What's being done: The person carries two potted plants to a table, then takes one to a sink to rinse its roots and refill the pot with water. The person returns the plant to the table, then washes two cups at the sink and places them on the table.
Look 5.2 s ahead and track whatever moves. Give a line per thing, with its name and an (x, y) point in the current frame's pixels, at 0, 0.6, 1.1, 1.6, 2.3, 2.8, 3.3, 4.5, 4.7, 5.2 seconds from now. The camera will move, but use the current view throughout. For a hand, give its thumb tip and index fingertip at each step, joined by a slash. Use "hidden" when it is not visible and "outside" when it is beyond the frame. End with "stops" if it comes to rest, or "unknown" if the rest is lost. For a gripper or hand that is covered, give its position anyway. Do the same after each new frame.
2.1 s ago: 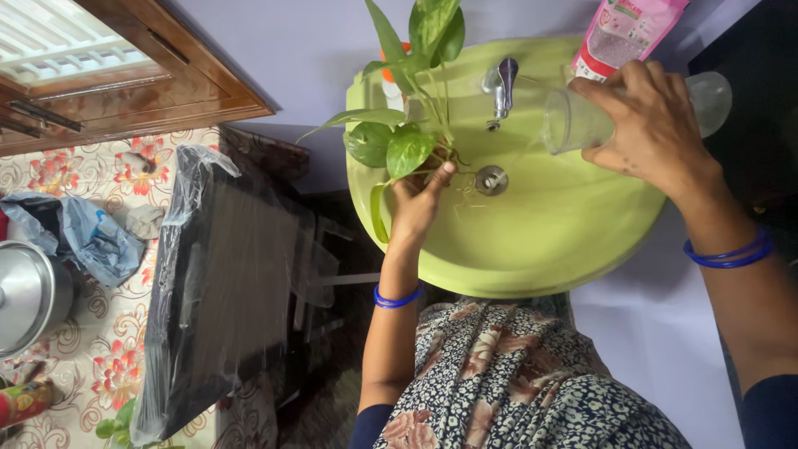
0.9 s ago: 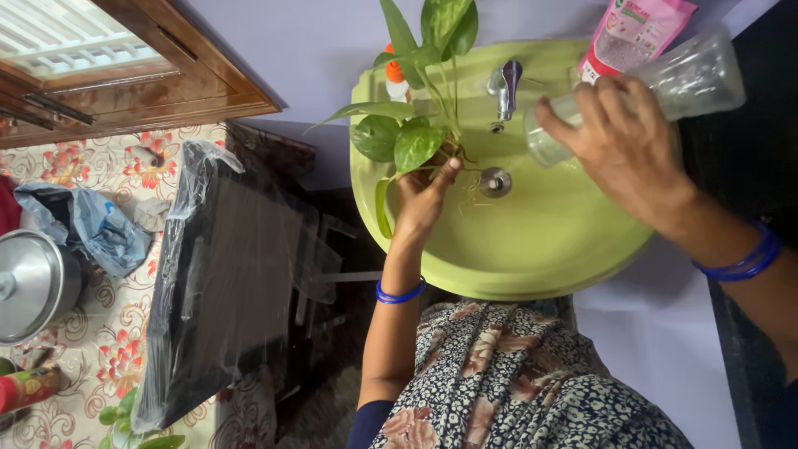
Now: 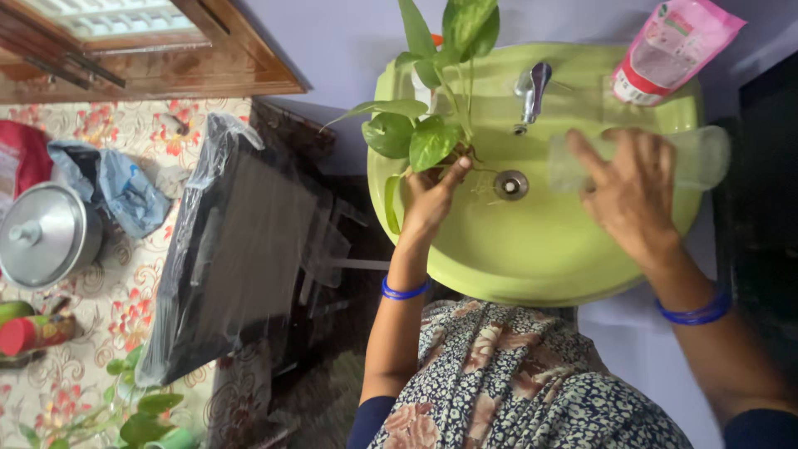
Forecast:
clear plastic tumbler: (638, 160) (542, 183) (505, 198) (501, 203) (503, 212) (446, 293) (357, 421) outside outside outside
large pothos cutting with long roots: (444, 100) (407, 106) (420, 109) (435, 115) (411, 163) (339, 305) outside outside outside outside
left hand: (467, 161)/(460, 146) (458, 162)/(448, 148) (470, 156)/(459, 142) (485, 152)/(471, 136) (464, 202)/(447, 185) (399, 337)/(381, 319) outside outside outside outside
right hand: (585, 188)/(571, 138) (538, 212)/(550, 155) (503, 223)/(508, 175) (495, 230)/(500, 183) (493, 245)/(491, 193) (449, 324)/(430, 270) (375, 444)/(333, 406) outside outside outside

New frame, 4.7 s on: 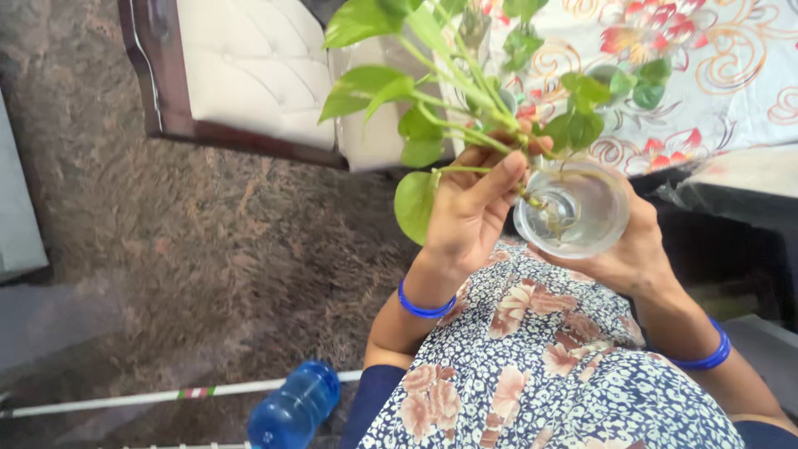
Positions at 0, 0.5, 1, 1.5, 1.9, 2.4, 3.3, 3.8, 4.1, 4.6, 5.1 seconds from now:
clear plastic tumbler: (570, 210) (593, 194) (591, 189) (587, 180) (586, 184) (584, 185) (591, 177) (572, 197) (573, 196) (592, 193) (607, 186)
large pothos cutting with long roots: (451, 94) (475, 58) (489, 24) (484, 11) (504, 3) outside (518, 33) (587, 99) (604, 112) (612, 137) (639, 146)
left hand: (514, 161)/(521, 133) (528, 163)/(529, 128) (543, 162)/(534, 119) (542, 168)/(542, 133) (551, 173)/(546, 131) (559, 176)/(555, 135) (532, 188)/(521, 156) (568, 182)/(564, 135) (571, 197)/(579, 144) (612, 205)/(605, 149) (629, 253)/(588, 96)
right hand: (536, 247)/(567, 172) (544, 243)/(574, 167) (541, 238)/(568, 167) (541, 235)/(575, 157) (544, 235)/(577, 161) (545, 239)/(577, 159) (550, 220)/(595, 144) (552, 218)/(566, 174) (540, 215)/(573, 148) (569, 213)/(616, 134) (599, 232)/(606, 161)

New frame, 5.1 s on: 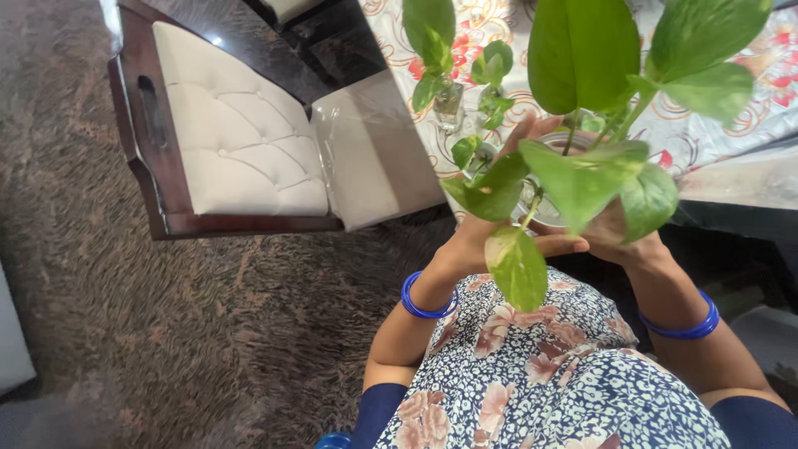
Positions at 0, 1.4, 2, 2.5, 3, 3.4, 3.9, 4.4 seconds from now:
clear plastic tumbler: hidden (642, 52) (639, 52) (618, 64) stops
large pothos cutting with long roots: (592, 137) (648, 19) (643, 24) (643, 12) stops
bunch of small pothos cuttings: (596, 101) (596, 101) (596, 101) (596, 101) (596, 101) (562, 127) (568, 116) (562, 132)
left hand: (585, 249)/(532, 119) (525, 201)/(502, 140) (514, 192)/(495, 146) (529, 199)/(519, 161) (526, 159)/(528, 107) (540, 141)/(558, 103) (546, 123)/(548, 83) (527, 142)/(531, 102)
right hand: (557, 236)/(553, 174) (604, 80)/(658, 35) (614, 77)/(673, 36) (591, 148)/(613, 136) (565, 164)/(582, 147) (585, 168)/(599, 152) (589, 160)/(593, 152) (572, 143)/(583, 120)

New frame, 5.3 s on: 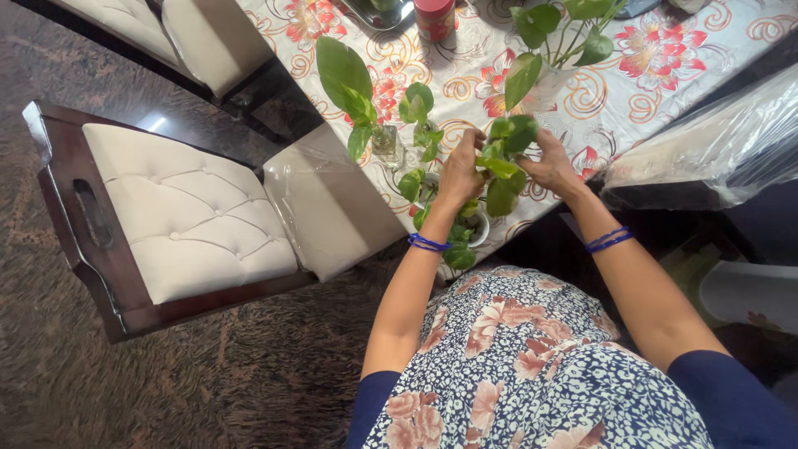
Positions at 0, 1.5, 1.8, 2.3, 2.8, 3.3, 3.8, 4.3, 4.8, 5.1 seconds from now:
bunch of small pothos cuttings: (506, 150) (534, 106) (530, 98) (527, 83) (522, 87) (532, 85) (509, 82) stops
left hand: (494, 172)/(481, 137) (519, 136)/(513, 109) (517, 119)/(511, 106) (518, 107)/(515, 99) (509, 107)/(512, 90) (515, 107)/(515, 101) (504, 104)/(506, 86) (510, 106)/(512, 87) stops
right hand: (516, 158)/(516, 131) (540, 118)/(540, 104) (544, 121)/(542, 95) (544, 120)/(540, 99) (555, 119)/(550, 99) (565, 119)/(562, 98) (609, 102)/(614, 86) (621, 91)/(620, 82) (599, 108)/(605, 93) (597, 109)/(605, 97)

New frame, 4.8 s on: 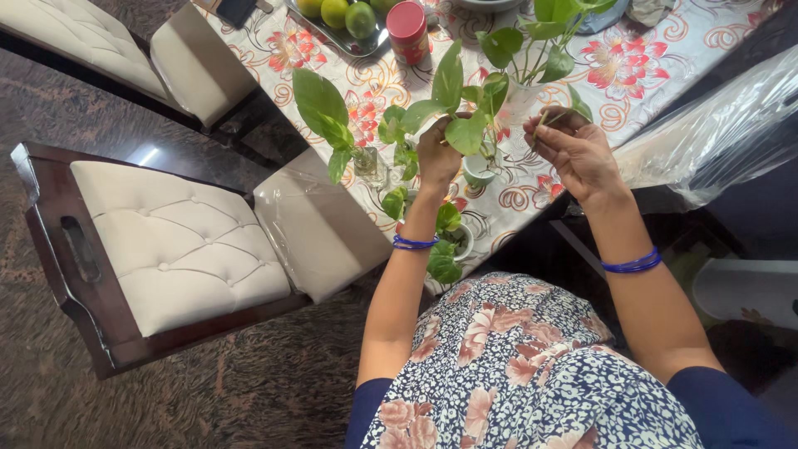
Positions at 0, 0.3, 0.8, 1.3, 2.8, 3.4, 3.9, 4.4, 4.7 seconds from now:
bunch of small pothos cuttings: (463, 106) (461, 110) (461, 111) (461, 108) (467, 117) (485, 121) (474, 117) (494, 126) (502, 126)
single-leaf pothos cutting: (561, 110) (562, 114) (561, 113) (557, 110) (564, 105) (543, 110) (529, 103) stops
left hand: (468, 132)/(469, 116) (466, 134)/(467, 119) (467, 137)/(467, 119) (467, 132)/(469, 117) (479, 143)/(483, 130) (495, 146)/(503, 132) (482, 140)/(491, 128) (497, 149)/(499, 137) (495, 155)/(499, 146)
right hand: (545, 129)/(548, 115) (543, 130)/(549, 119) (547, 127)/(553, 117) (548, 125)/(546, 111) (551, 117)/(543, 116) (518, 128)/(512, 119) (537, 151)/(536, 135) (519, 139)/(523, 122) (521, 147)/(524, 133)

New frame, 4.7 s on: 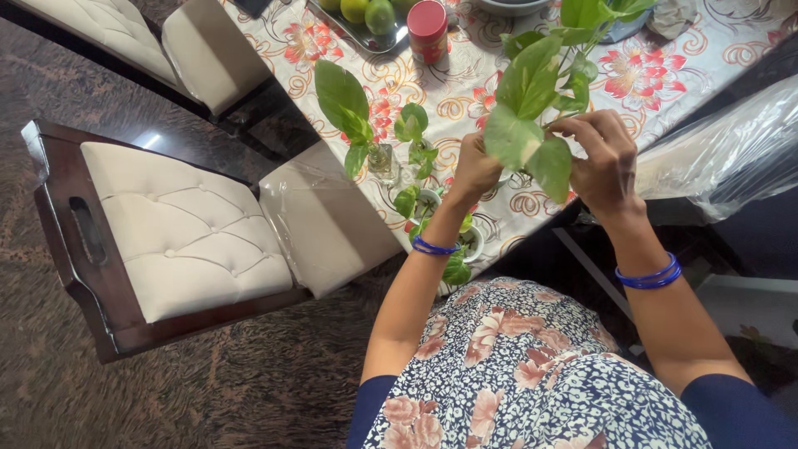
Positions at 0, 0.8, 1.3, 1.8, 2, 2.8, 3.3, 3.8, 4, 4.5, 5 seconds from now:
bunch of small pothos cuttings: (530, 118) (507, 128) (526, 130) (527, 124) (511, 120) (470, 118) (462, 127) (470, 122) (485, 124) (441, 112) (440, 113)
single-leaf pothos cutting: (569, 100) (576, 100) (586, 112) (585, 118) (572, 115) (532, 140) (523, 136) stops
left hand: (520, 148)/(524, 138) (516, 151)/(520, 130) (526, 153)/(527, 139) (530, 148)/(527, 129) (523, 137)/(525, 123) (492, 122)/(497, 117) (482, 128)/(483, 124) (486, 141)/(478, 132) (485, 138)/(486, 128) (445, 111)/(451, 102) (449, 123)/(448, 117)
right hand: (551, 141)/(557, 126) (558, 128)/(571, 113) (558, 134)/(566, 119) (562, 129)/(570, 120) (574, 127)/(582, 117) (548, 161)/(551, 156) (532, 157)/(540, 146) (496, 172)/(515, 134) (504, 162)/(522, 124) (491, 184)/(505, 153) (457, 182)/(485, 150)

